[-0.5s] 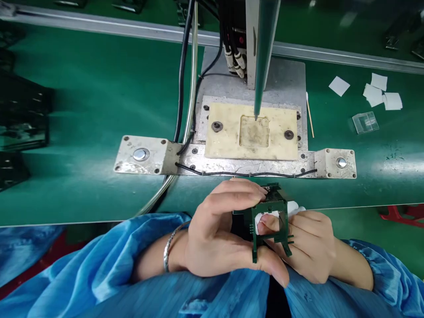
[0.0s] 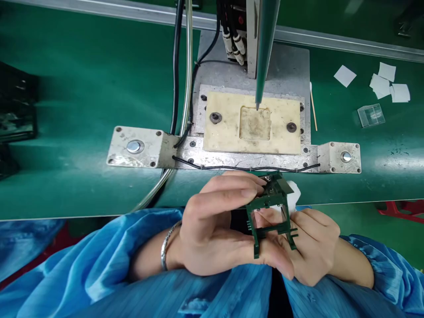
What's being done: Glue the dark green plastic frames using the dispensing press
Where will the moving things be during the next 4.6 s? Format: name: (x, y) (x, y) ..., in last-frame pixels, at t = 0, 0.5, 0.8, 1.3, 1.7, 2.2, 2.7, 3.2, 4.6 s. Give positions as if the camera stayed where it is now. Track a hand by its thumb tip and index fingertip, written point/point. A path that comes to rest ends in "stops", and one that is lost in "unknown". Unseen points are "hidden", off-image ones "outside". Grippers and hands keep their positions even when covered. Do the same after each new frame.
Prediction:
dark green plastic frame: (270, 210) (263, 212) (250, 172) (257, 112) stops
white wiping cloth: (290, 196) (342, 204) (377, 209) (390, 194) (351, 172) (347, 177) (347, 175) (343, 175) (365, 163)
left hand: (278, 244)/(254, 190) (284, 274)/(255, 184) (271, 178)/(249, 151) (272, 134)/(249, 96) (248, 154)/(220, 66) (156, 122)/(158, 118) unknown

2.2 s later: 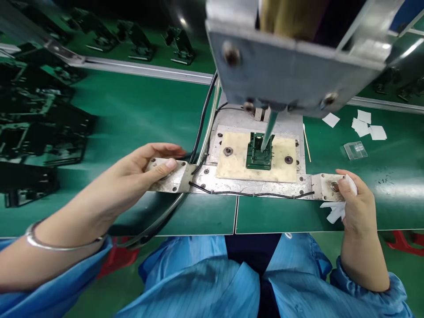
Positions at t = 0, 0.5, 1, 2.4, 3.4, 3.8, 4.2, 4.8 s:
white wiping cloth: (339, 203) (339, 202) (336, 202) (354, 191) (348, 181) (352, 185) (352, 188) (352, 193)
right hand: (338, 178)/(337, 172) (343, 179)/(341, 174) (332, 178)/(335, 172) (384, 189)/(362, 186) (365, 174)/(349, 175) (378, 178)/(351, 184) unknown

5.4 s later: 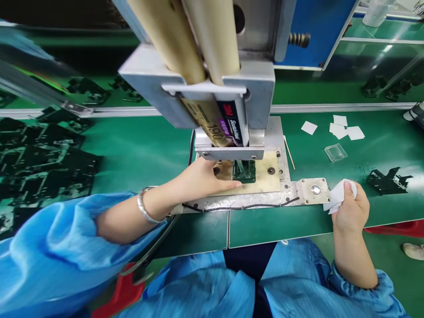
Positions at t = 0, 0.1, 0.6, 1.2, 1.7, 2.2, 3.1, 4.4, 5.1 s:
dark green plastic frame: (244, 170) (244, 170) (244, 170) (244, 170) (244, 170) (246, 170) (248, 169) (223, 236) (212, 300)
dark green plastic frame: (388, 181) (388, 181) (387, 179) (352, 180) (341, 174) stops
white wiping cloth: (339, 194) (343, 191) (389, 211) (373, 215) (361, 200) (357, 209) (357, 208) (363, 220) (300, 301)
right hand: (347, 181)/(343, 183) (346, 181)/(343, 181) (392, 185)/(411, 180) (376, 183)/(384, 174) (360, 180)/(349, 184) (359, 191)/(358, 190) (355, 191)/(356, 187) (364, 211)/(366, 207) (297, 294)/(293, 297)

